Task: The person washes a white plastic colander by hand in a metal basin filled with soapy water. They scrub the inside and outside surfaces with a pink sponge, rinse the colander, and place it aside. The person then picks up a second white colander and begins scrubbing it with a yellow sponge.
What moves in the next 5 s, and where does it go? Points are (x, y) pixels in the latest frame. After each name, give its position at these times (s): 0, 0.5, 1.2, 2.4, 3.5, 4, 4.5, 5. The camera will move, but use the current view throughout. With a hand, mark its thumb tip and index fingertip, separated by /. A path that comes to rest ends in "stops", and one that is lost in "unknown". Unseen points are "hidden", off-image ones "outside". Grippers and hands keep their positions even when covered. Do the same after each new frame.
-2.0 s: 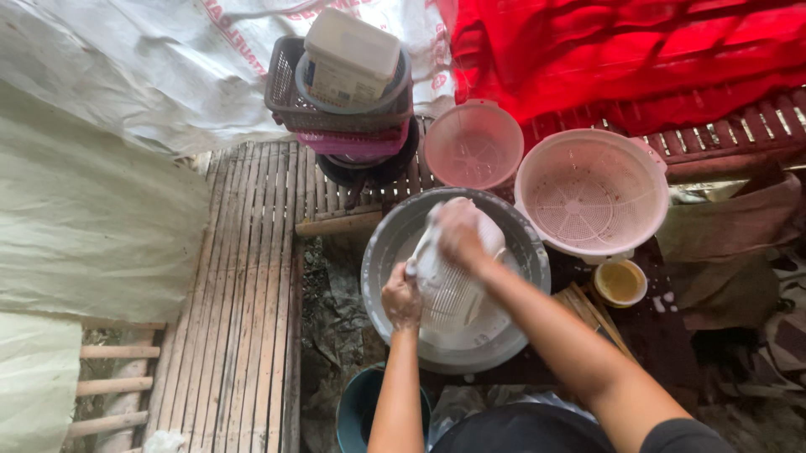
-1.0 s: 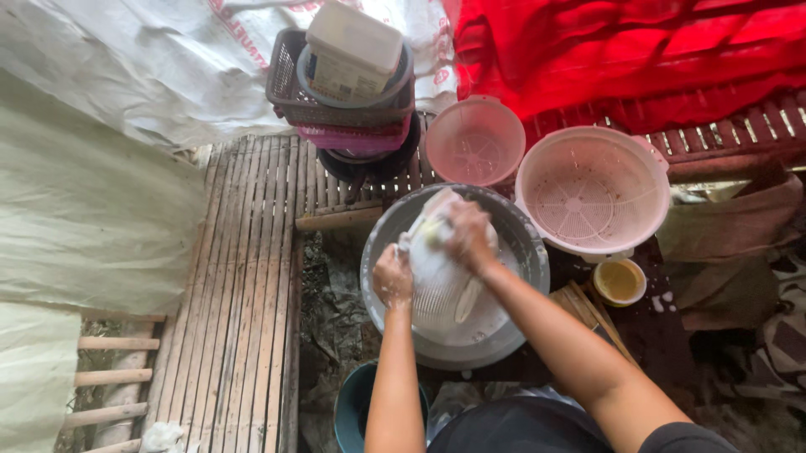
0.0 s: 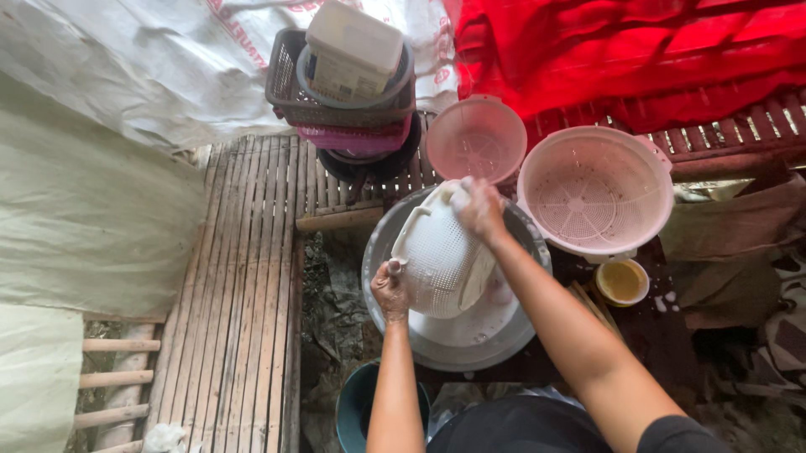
white plastic colander: (443, 253) (447, 269) (454, 281) (424, 269) (430, 271) (432, 265) (435, 270) (430, 255)
yellow sponge: (456, 195) (452, 204) (440, 227) (463, 228) (419, 265) (402, 272) (447, 230) (466, 213)
left hand: (394, 262)/(403, 263) (402, 266)/(402, 262) (400, 283)/(403, 274) (377, 271)/(380, 277) (374, 263)/(376, 269) (377, 263)/(379, 268) (391, 265)/(394, 271) (389, 240)/(389, 261)
right hand: (450, 208)/(458, 190) (444, 207)/(449, 201) (440, 231)/(438, 221) (469, 223)/(468, 225) (417, 273)/(428, 256) (413, 270)/(404, 247) (434, 228)/(444, 223) (461, 226)/(459, 217)

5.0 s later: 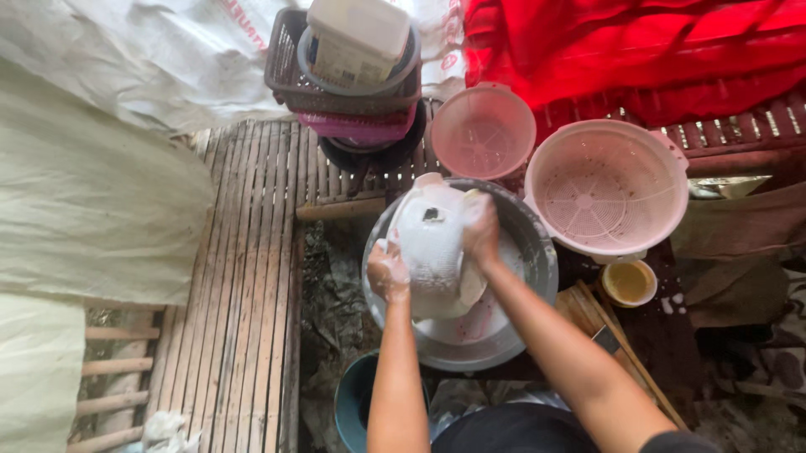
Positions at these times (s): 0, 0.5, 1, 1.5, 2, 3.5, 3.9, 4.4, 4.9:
white plastic colander: (435, 249) (435, 252) (435, 250) (425, 260) (427, 265) (436, 271) (436, 268) (432, 264) (426, 266)
yellow sponge: (472, 206) (470, 205) (479, 197) (497, 220) (497, 239) (439, 233) (458, 222) (452, 216) (446, 264)
left hand: (392, 233)/(392, 255) (387, 254)/(389, 255) (388, 248)/(390, 263) (368, 259)/(373, 263) (376, 261)/(372, 269) (385, 254)/(383, 270) (386, 251)/(385, 271) (388, 251)/(385, 271) (369, 255)/(376, 274)
right hand: (467, 219)/(465, 210) (471, 220)/(470, 203) (473, 205)/(475, 197) (493, 224)/(499, 212) (485, 242)/(496, 228) (459, 227)/(452, 211) (469, 234)/(469, 208) (462, 227)/(462, 210) (458, 268)/(462, 248)

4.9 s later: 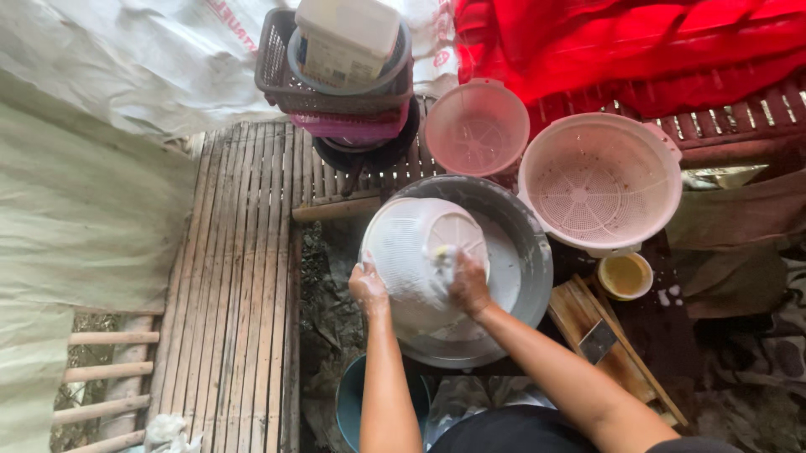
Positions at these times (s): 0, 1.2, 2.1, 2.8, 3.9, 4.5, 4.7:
yellow sponge: (443, 259) (430, 295) (478, 218) (454, 276) (622, 271) stops
left hand: (366, 252)/(373, 270) (365, 251)/(372, 265) (368, 252)/(376, 266) (372, 246)/(377, 258) (387, 272)/(375, 258) (383, 265)/(375, 241) (388, 270)/(380, 233)
right hand: (456, 263)/(459, 243) (440, 301)/(430, 282) (478, 223)/(480, 212) (461, 273)/(465, 253) (567, 251)/(573, 241) (506, 317)/(501, 304) (510, 318)/(505, 292)

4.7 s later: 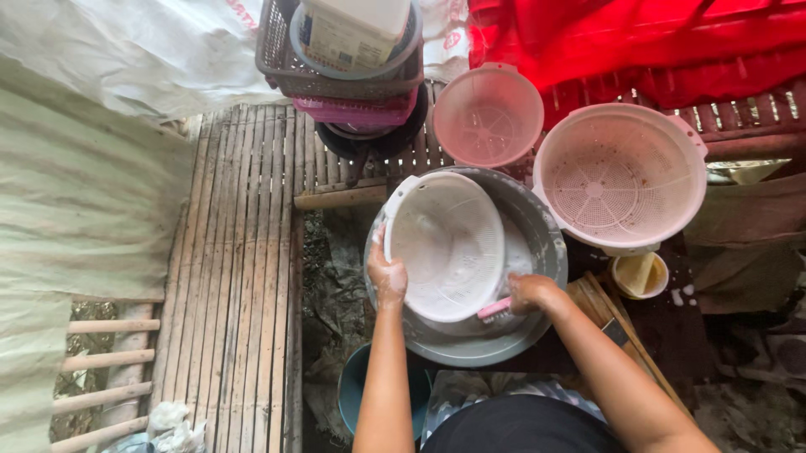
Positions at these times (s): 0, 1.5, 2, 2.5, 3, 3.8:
white plastic colander: (442, 247) (446, 248) (452, 239) (458, 229) (457, 248) (449, 242)
pink scrub brush: (495, 308) (461, 261) (457, 263) (430, 264) (450, 275) (435, 288)
left hand: (393, 261)/(384, 222) (408, 252)/(418, 217) (416, 247)/(425, 220) (419, 284)/(403, 274) (409, 261)/(414, 234) (405, 246)/(411, 215)
right hand: (514, 311)/(510, 284) (468, 281)/(454, 260) (460, 281)/(450, 267) (424, 283)/(422, 267) (458, 292)/(449, 271) (435, 299)/(428, 283)

